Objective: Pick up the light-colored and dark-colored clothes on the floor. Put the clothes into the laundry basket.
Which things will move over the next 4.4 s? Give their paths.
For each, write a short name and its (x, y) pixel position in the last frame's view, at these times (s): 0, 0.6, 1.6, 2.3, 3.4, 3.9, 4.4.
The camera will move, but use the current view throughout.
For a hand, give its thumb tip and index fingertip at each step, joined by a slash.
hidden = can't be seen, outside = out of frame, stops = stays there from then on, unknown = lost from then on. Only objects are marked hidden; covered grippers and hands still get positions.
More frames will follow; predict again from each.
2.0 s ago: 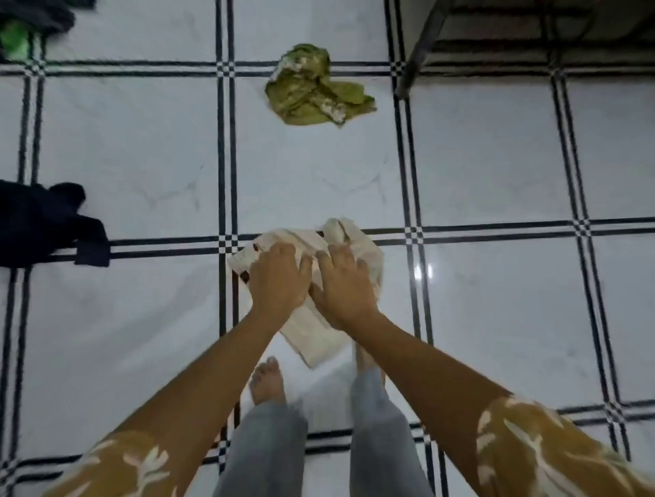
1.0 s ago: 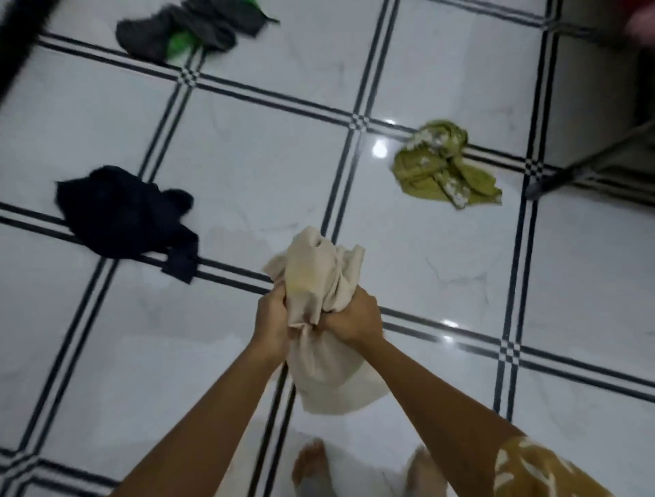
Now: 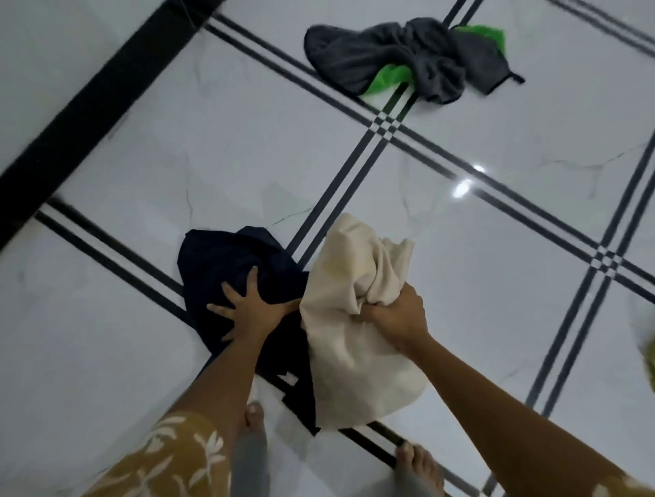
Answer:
cream garment: (353, 318) (609, 223) hidden hidden outside outside outside
navy blue garment: (241, 287) (316, 202) hidden hidden outside outside outside

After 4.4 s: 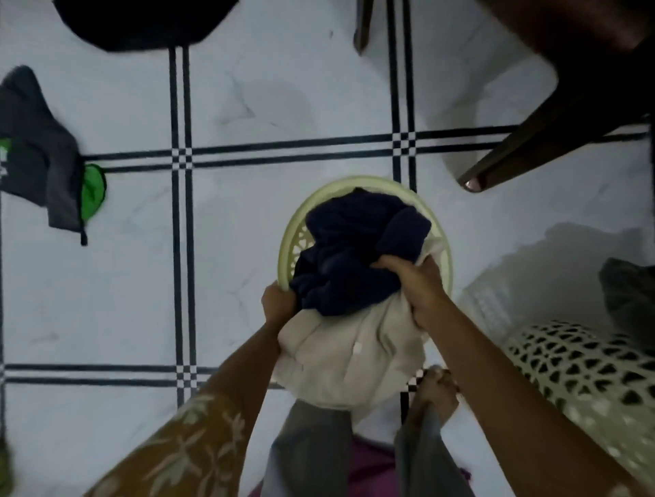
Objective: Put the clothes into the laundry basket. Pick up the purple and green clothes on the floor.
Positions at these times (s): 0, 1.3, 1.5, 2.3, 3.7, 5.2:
cream garment: (353, 348) outside outside outside outside hidden
navy blue garment: (353, 251) outside outside (618, 441) (618, 441) hidden
purple cloth: (370, 469) (370, 469) (370, 469) (370, 469) (370, 469) outside
gray jeans with label: (629, 297) (629, 297) (629, 297) outside outside outside
right hand: (373, 263)/(390, 249) outside outside outside outside outside

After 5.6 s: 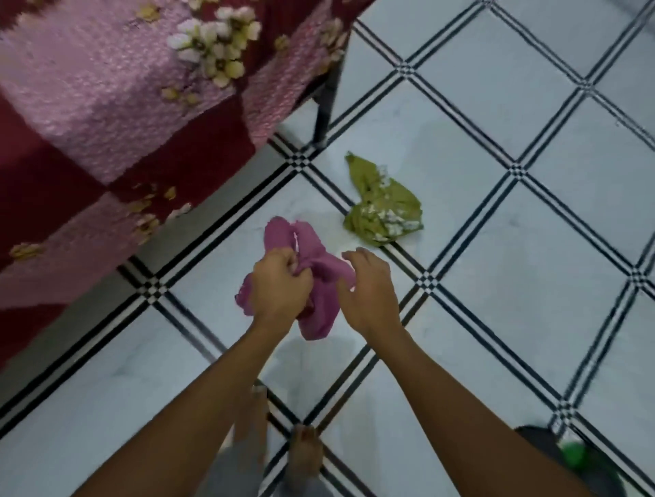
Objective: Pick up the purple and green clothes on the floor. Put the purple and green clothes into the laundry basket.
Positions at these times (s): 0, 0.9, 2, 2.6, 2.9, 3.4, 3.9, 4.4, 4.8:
olive green floral cloth: (383, 207) (389, 192) (172, 252) hidden hidden hidden hidden hidden hidden
purple cloth: (302, 277) (367, 206) (153, 323) hidden hidden hidden outside hidden hidden
left hand: (299, 269)/(293, 278) (353, 209)/(351, 205) (138, 306)/(135, 298) unknown
right hand: (343, 278)/(343, 260) (380, 223)/(395, 197) (197, 300)/(195, 286) unknown

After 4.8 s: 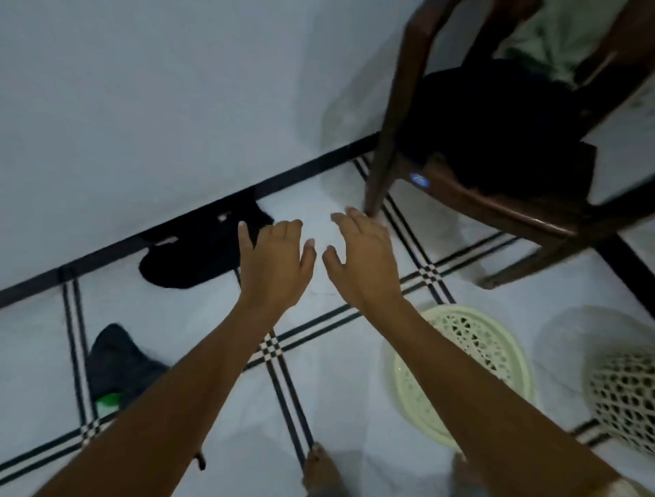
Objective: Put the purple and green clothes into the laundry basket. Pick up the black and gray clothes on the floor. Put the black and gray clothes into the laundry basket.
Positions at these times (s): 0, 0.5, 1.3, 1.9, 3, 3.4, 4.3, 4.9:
gray and bright green cloth: (123, 374) (123, 374) (123, 374) (136, 404) (25, 334) (184, 322) (598, 414) outside
black garment: (203, 246) (203, 246) (225, 251) (144, 356) (101, 301) (245, 298) outside outside
left hand: (307, 241)/(295, 228) (164, 254)/(157, 252) (198, 278)/(188, 268) (126, 376)/(96, 397) (21, 324)/(18, 307) (210, 331)/(210, 309) outside outside
right hand: (329, 250)/(335, 219) (174, 239)/(180, 213) (190, 274)/(194, 255) (110, 348)/(108, 342) (39, 330)/(26, 301) (218, 359)/(217, 305) outside outside

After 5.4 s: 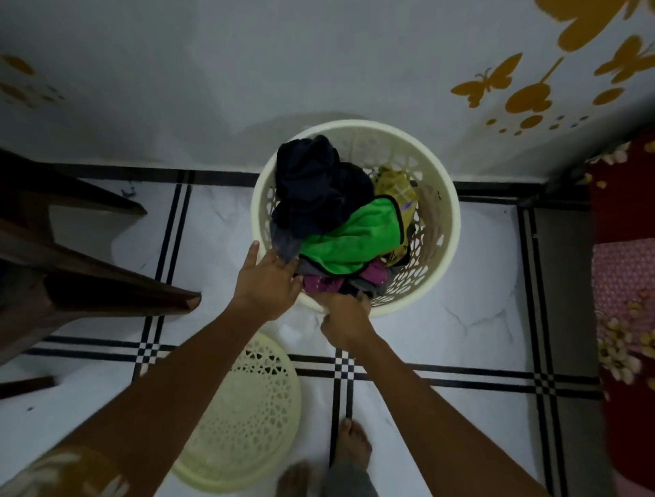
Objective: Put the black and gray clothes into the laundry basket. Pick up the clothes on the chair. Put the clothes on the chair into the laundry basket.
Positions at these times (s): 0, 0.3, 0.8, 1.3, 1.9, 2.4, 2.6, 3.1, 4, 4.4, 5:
dark fleece garment: hidden hidden outside outside outside outside outside outside hidden (88, 175) (218, 270)
sage green garment: hidden hidden outside outside outside outside outside outside hidden outside (184, 224)
cream perforated laundry basket: (355, 218) (337, 229) (249, 281) (215, 276) stops
left hand: (302, 276)/(296, 258) (275, 288)/(267, 278) (158, 360)/(162, 336) (107, 355)/(127, 318) outside outside outside outside unknown
right hand: (329, 316)/(309, 291) (300, 328)/(281, 303) (183, 393)/(169, 357) (107, 373)/(166, 344) outside outside outside outside unknown

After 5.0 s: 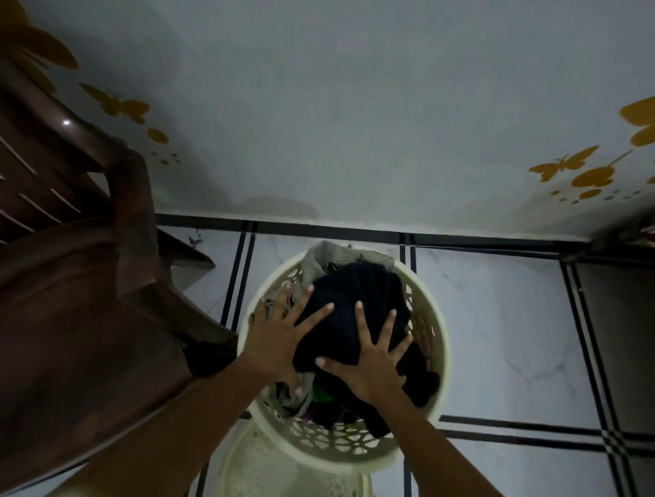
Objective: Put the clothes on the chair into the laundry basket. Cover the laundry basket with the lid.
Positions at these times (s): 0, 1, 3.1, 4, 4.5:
dark fleece garment: (358, 328) (343, 385) hidden hidden hidden
sage green garment: (312, 282) (289, 356) hidden hidden hidden
cream perforated basket lid: (292, 466) (292, 466) (350, 343) (404, 303) (457, 272)
cream perforated laundry basket: (345, 359) (345, 359) (345, 359) (401, 317) (475, 276)
left hand: (306, 394)/(330, 302) (298, 423)/(303, 403) (248, 449)/(279, 448) (378, 346)/(365, 307) (456, 281)/(439, 250)
right hand: (316, 358)/(361, 301) (328, 431)/(328, 422) (302, 460)/(336, 421) (404, 353)/(420, 313) (511, 298)/(531, 274)

